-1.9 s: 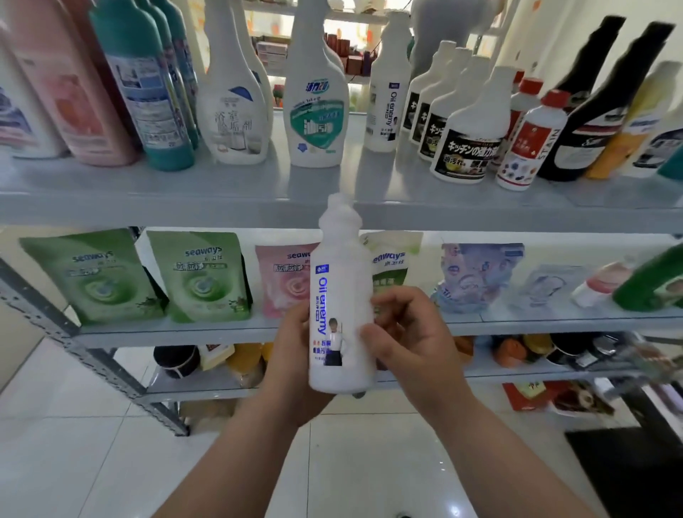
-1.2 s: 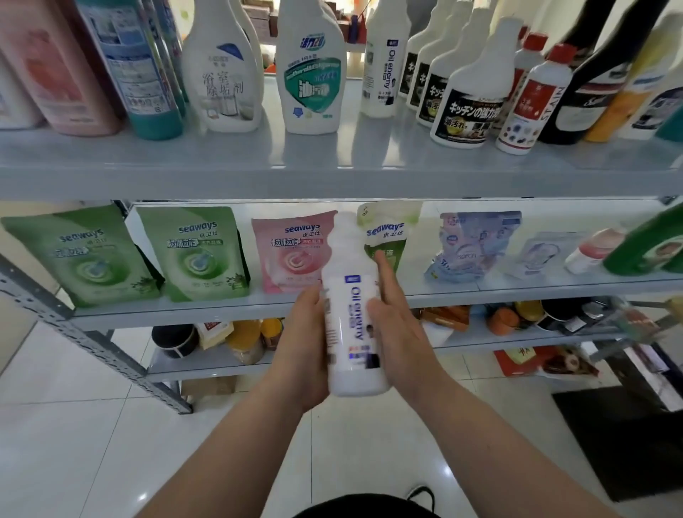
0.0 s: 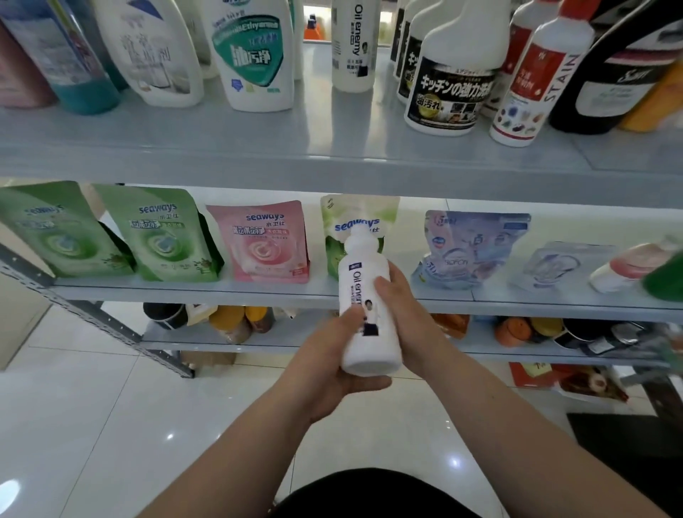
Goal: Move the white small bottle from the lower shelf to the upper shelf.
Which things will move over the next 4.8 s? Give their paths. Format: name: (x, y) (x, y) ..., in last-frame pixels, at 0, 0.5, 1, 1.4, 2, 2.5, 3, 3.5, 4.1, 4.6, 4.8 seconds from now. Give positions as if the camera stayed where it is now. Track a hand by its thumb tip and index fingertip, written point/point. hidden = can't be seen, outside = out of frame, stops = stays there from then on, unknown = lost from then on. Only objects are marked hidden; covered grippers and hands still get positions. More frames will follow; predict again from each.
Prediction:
white Oil enemy bottle: (367, 304) (316, 353) (236, 380) (226, 397) (302, 283) (403, 85) (412, 54) (412, 58) (374, 52) (352, 6) outside
white Oil enemy bottle: (354, 41) (354, 41) (354, 41) (354, 41) (354, 41) (354, 41) outside outside (295, 49) (284, 42) (289, 52)
left hand: (368, 307)/(374, 312) (339, 392)/(318, 331) (224, 424)/(225, 347) (233, 455)/(242, 372) (289, 274)/(302, 250) (367, 76)/(401, 80) (380, 39)/outside (378, 28)/(338, 7) (324, 97)/(286, 14) (301, 90)/(269, 18) (300, 109)/(277, 45)
right hand: (368, 277)/(367, 265) (307, 325)/(322, 297) (289, 315)/(297, 347) (257, 308)/(280, 331) (313, 287)/(312, 243) (387, 152)/(403, 73) (373, 109)/(419, 57) (372, 117)/(416, 60) (343, 111)/(394, 48) (330, 59)/(365, 23) (330, 46)/(368, 16)

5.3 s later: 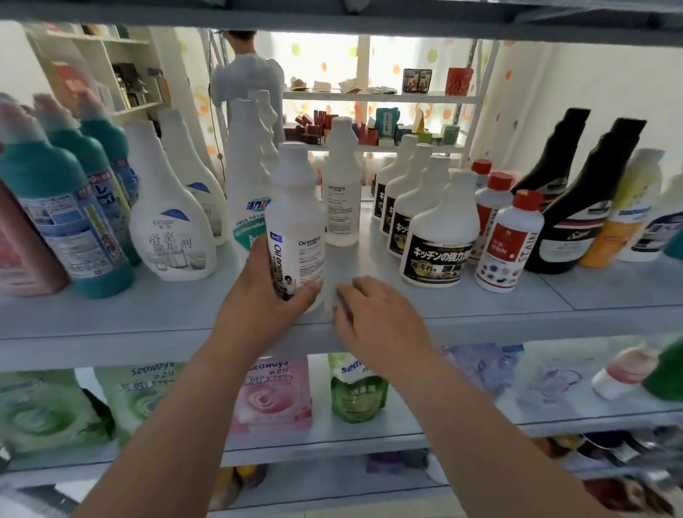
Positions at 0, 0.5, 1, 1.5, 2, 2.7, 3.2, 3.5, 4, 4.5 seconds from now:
white Oil enemy bottle: (296, 230) (376, 321) (450, 517) outside outside outside outside outside (503, 484) (410, 353)
left hand: (319, 287)/(287, 237) (409, 395)/(361, 339) outside outside outside outside outside outside outside/(465, 473) (416, 410)/(396, 367)
right hand: (336, 305)/(342, 290) (455, 389)/(428, 345) outside/(483, 492) outside/(417, 513) outside outside (420, 484)/outside (472, 473)/(461, 474) (497, 403)/(467, 425) (423, 354)/(397, 319)

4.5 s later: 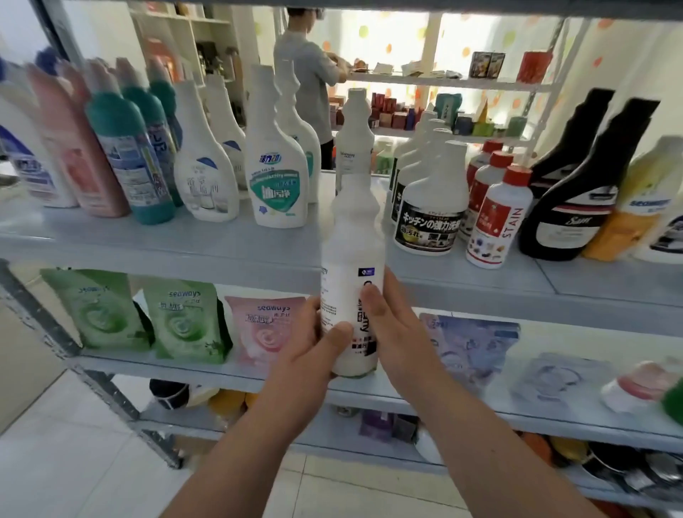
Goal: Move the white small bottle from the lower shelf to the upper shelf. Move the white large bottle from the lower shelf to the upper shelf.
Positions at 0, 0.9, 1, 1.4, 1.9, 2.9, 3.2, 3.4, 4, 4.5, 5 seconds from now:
white Oil enemy bottle: (352, 280) (339, 185) (338, 182) (339, 174) stops
white kitchen cleaner bottle with black label: (432, 207) (432, 207) (432, 207) (432, 207) (432, 207) (444, 225) (480, 279) (475, 337) (383, 430) (407, 478) (437, 422)
left hand: (350, 327)/(349, 298) (290, 250)/(287, 252) (291, 252)/(287, 249) (290, 250)/(290, 246) (359, 275)/(370, 260) (447, 258)/(430, 225) (493, 319)/(444, 286) (501, 376)/(441, 345) (423, 472)/(376, 386) (378, 446)/(425, 468) (403, 416)/(431, 426)
right hand: (360, 280)/(354, 257) (326, 211)/(362, 169) (325, 208)/(362, 167) (330, 208)/(362, 173) (427, 287)/(421, 279) (527, 279)/(527, 282) (511, 315)/(495, 277) (485, 336)/(458, 310) (431, 458)/(421, 415) (439, 440)/(406, 422) (462, 417)/(450, 379)

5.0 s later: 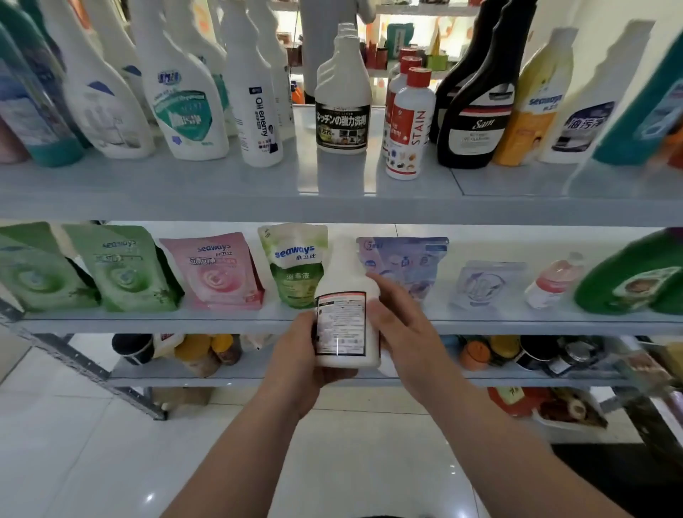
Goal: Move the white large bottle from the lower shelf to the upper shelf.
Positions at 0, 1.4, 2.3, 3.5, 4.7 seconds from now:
white kitchen cleaner bottle with black label: (347, 310) (300, 355) (263, 295) (364, 132) (298, 106)
white kitchen cleaner bottle with black label: (343, 105) (343, 105) (343, 105) (338, 111) (233, 148)
left hand: (324, 314)/(348, 318) (319, 393)/(288, 337) (240, 283)/(267, 277) (335, 130)/(318, 125) (240, 164)/(209, 139)
right hand: (366, 302)/(363, 277) (340, 296)/(351, 320) (259, 286)/(289, 237) (351, 145)/(389, 87) (284, 135)/(313, 106)

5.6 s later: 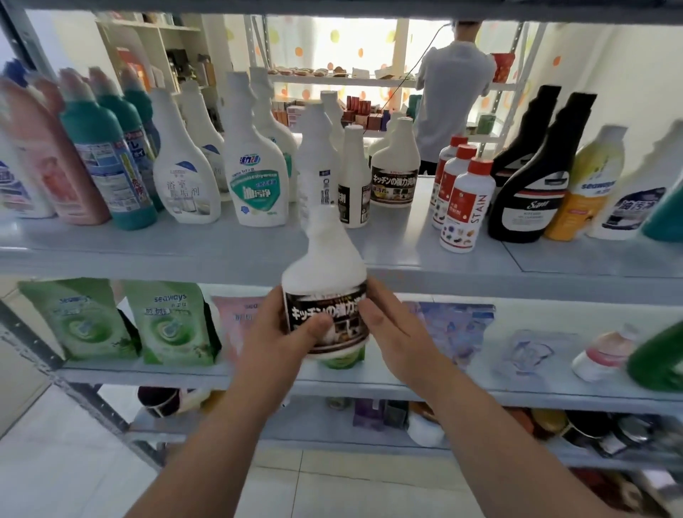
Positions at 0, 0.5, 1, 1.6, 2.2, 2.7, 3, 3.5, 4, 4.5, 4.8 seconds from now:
white kitchen cleaner bottle with black label: (326, 294) (341, 426) (463, 455) (588, 479) (604, 503) (495, 459) (455, 488) (354, 363) (481, 223) (500, 188) (496, 190)
white kitchen cleaner bottle with black label: (396, 169) (396, 169) (396, 169) (396, 169) (396, 169) (396, 169) (396, 169) (396, 169) (396, 169) (401, 160) (415, 167)
left hand: (327, 316)/(313, 280) (319, 418)/(350, 419) (459, 465)/(428, 415) (556, 471)/(577, 473) outside/(537, 458) (513, 501)/(465, 428) (450, 494)/(437, 428) (315, 334)/(343, 332) (412, 171)/(407, 158) (402, 153)/(380, 139) (431, 171)/(402, 157)
right hand: (355, 296)/(343, 272) (380, 408)/(364, 389) (460, 454)/(455, 389) (585, 454)/(520, 428) (597, 462)/(557, 433) (497, 370)/(519, 405) (451, 348)/(466, 379) (355, 349)/(365, 312) (484, 213)/(496, 181) (499, 180)/(511, 148) (495, 184)/(506, 154)

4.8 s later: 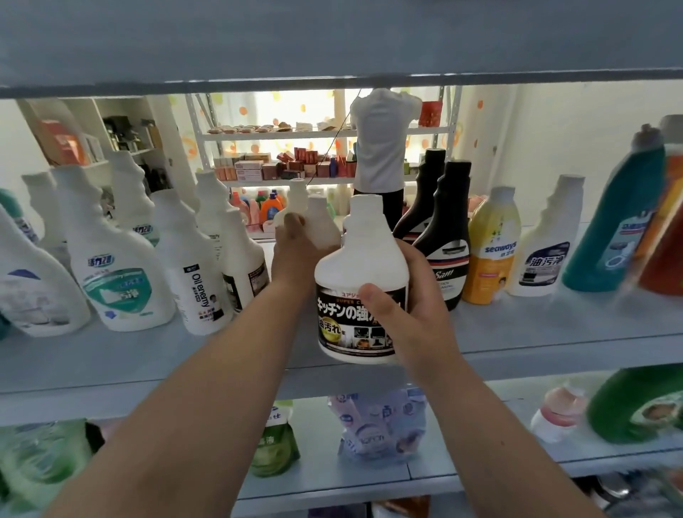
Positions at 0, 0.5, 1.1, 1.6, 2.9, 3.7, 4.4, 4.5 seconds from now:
white kitchen cleaner bottle with black label: (362, 292) (324, 311) (221, 310) (220, 307) stops
white kitchen cleaner bottle with black label: (320, 237) (302, 266) (88, 371) (64, 441) outside outside outside outside
left hand: (333, 244)/(302, 229) (290, 274)/(294, 263) (82, 401)/(52, 352) (27, 488)/(35, 418) outside outside outside outside
right hand: (360, 284)/(380, 238) (321, 304)/(346, 252) (211, 310)/(247, 261) (232, 315)/(239, 265) outside outside outside/(323, 517) outside/(323, 510)

